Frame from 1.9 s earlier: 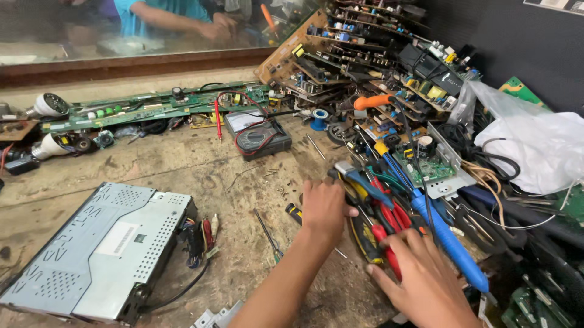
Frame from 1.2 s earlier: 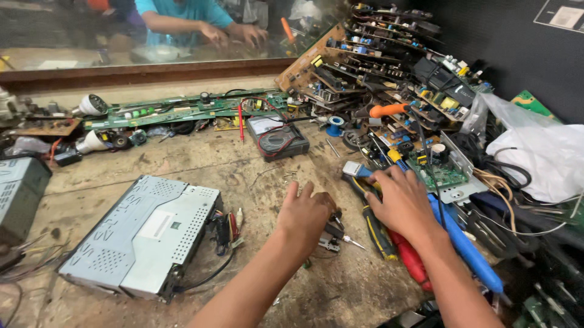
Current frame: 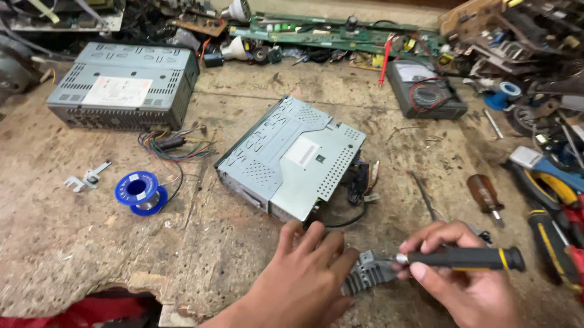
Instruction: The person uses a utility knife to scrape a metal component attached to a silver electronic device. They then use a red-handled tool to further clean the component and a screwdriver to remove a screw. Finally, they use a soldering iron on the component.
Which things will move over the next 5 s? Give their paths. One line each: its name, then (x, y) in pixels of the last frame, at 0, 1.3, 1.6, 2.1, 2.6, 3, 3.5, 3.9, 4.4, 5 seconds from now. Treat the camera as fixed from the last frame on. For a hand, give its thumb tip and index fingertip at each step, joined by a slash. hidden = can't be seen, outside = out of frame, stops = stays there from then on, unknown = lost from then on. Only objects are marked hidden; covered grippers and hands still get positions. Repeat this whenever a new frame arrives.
black and yellow screwdriver: (456, 259) (427, 248) (441, 277) (405, 292) (416, 298) (396, 290) (432, 279) (411, 263) (384, 246) (434, 256)
left hand: (351, 303)/(349, 258) (347, 298)/(335, 259) (348, 298)/(333, 259) (347, 298)/(334, 260) (345, 295)/(334, 260) (346, 297)/(334, 261) (347, 303)/(334, 257) (341, 301)/(325, 257) stops
right hand: (416, 265)/(426, 257) (377, 255)/(390, 251) (396, 282)/(401, 265) (359, 285)/(367, 271) (379, 303)/(366, 266) (351, 281)/(351, 267) (377, 273)/(390, 255) (364, 265)/(385, 248) (351, 268)/(439, 223) (472, 246)/(426, 243)

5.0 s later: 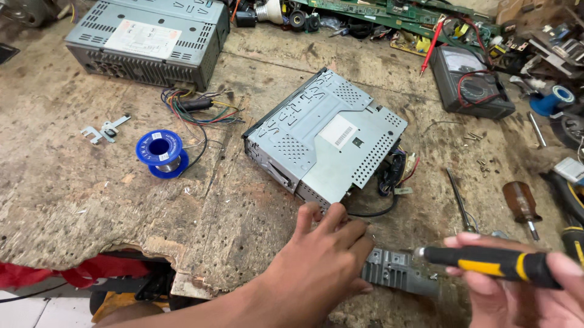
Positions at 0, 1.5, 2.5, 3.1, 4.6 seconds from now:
black and yellow screwdriver: (479, 262) (493, 294) (482, 269) (470, 270) (480, 276)
grey finned metal heatsink: (392, 272) (401, 277) (391, 255) stops
left hand: (367, 293)/(360, 249) (376, 300)/(364, 257) (367, 281)/(354, 243) stops
right hand: (540, 261)/(478, 249) (520, 306)/(489, 276) (530, 275)/(506, 262) (505, 272)/(484, 263) (493, 274)/(540, 278)

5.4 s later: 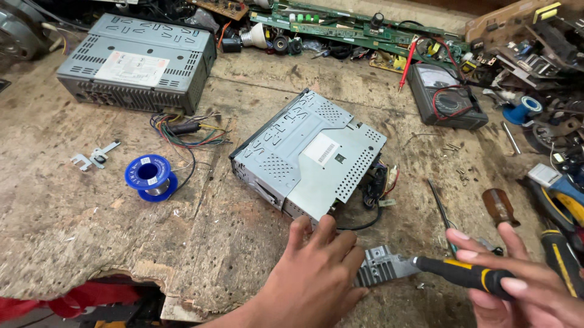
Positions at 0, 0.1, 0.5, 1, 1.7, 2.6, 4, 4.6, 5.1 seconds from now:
black and yellow screwdriver: (458, 272) (466, 278) (448, 276) (443, 279) (461, 298) (418, 281) (423, 293) (426, 273) outside
grey finned metal heatsink: (380, 267) (383, 270) (379, 269) (377, 269) (376, 271) (375, 270) (376, 272) (380, 277) (390, 279)
left hand: (366, 293)/(350, 261) (364, 291)/(351, 260) (364, 296)/(351, 258) (363, 297)/(352, 259) (364, 301)/(351, 259) (362, 299)/(351, 258) (362, 302)/(354, 262) (376, 300)/(355, 265) (376, 304)/(369, 260)
right hand: (496, 299)/(479, 261) (520, 289)/(469, 262) (508, 289)/(458, 265) (481, 291)/(448, 265) (531, 310)/(485, 288) (451, 299)/(455, 273) (441, 313)/(466, 297) (411, 311)/(456, 263) outside

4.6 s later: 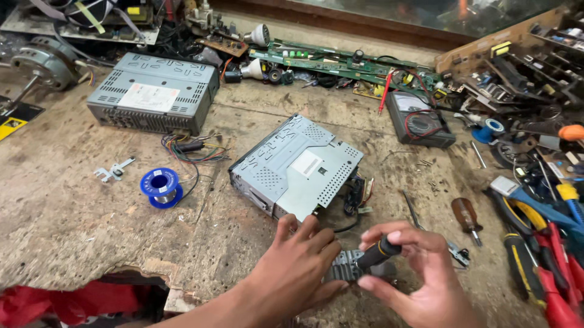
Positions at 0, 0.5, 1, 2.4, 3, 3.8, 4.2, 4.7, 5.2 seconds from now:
black and yellow screwdriver: (378, 252) (527, 238) (542, 229) (507, 223) stops
grey finned metal heatsink: (351, 267) (359, 268) (365, 263) (372, 253) (367, 254) (361, 251) stops
red utility knife: hidden hidden hidden hidden (539, 253) (417, 265) (409, 273) (412, 267) (414, 262)
left hand: (348, 286)/(331, 258) (348, 289)/(341, 251) (354, 286)/(342, 247) (369, 284)/(339, 244) (376, 288)/(347, 238) (366, 274)/(342, 237) stops
right hand: (366, 283)/(394, 240) (518, 261)/(557, 216) (545, 257)/(550, 231) (557, 256)/(569, 267) (559, 284)/(563, 258) (436, 301)/(431, 266) (426, 309)/(423, 273) (427, 305)/(425, 272) (430, 297)/(426, 267)

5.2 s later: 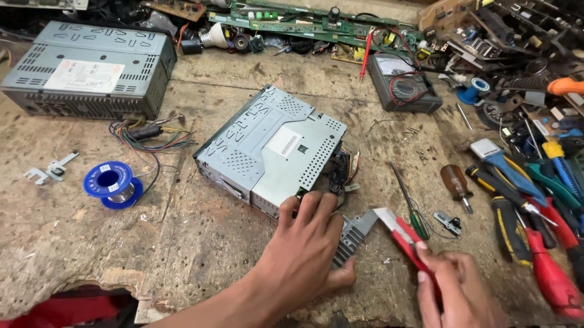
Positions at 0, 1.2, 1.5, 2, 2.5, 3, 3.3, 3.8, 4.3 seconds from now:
grey finned metal heatsink: (351, 237) (349, 234) (351, 235) (362, 233) (325, 196) (321, 191) stops
red utility knife: (407, 241) (409, 236) (438, 238) (455, 248) (399, 220) (387, 231) (364, 228) (359, 224) (361, 223)
left hand: (357, 261)/(329, 225) (357, 259)/(328, 225) (359, 261)/(327, 228) (366, 251)/(342, 219) (333, 213)/(313, 186) (323, 209)/(296, 198) (322, 208)/(298, 195) (323, 207)/(297, 198) (321, 210)/(294, 201)
right hand: (426, 276)/(421, 245) (423, 270)/(420, 239) (444, 263)/(448, 234) (444, 272)/(449, 231) (386, 235)/(395, 197) (372, 241)/(379, 210) (354, 236)/(354, 207) (355, 231)/(354, 205) (358, 234)/(358, 216)

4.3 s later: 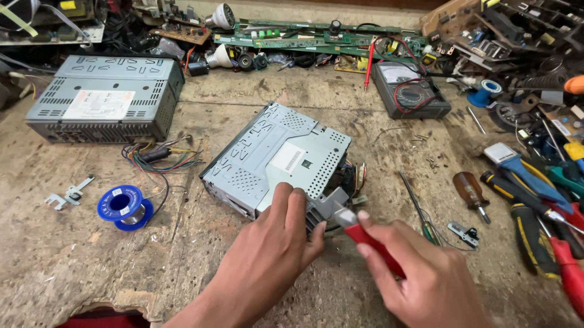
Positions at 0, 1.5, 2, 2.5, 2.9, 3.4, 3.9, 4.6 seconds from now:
grey finned metal heatsink: (324, 210) (320, 211) (322, 210) (360, 271) (358, 278) (330, 218) (327, 212) (332, 263)
red utility knife: (367, 240) (362, 244) (375, 244) (477, 206) (491, 212) (392, 258) (391, 239) (394, 256)
left hand: (326, 226)/(299, 218) (324, 230)/(297, 220) (326, 229)/(298, 221) (359, 285)/(340, 252) (358, 296)/(335, 269) (334, 239)/(315, 198) (328, 229)/(306, 192) (330, 231)/(358, 267)
right hand: (364, 251)/(364, 232) (364, 252)/(360, 225) (370, 253)/(370, 225) (473, 213)/(481, 186) (483, 222)/(499, 198) (378, 267)/(367, 227) (376, 244)/(378, 229) (378, 253)/(369, 242)

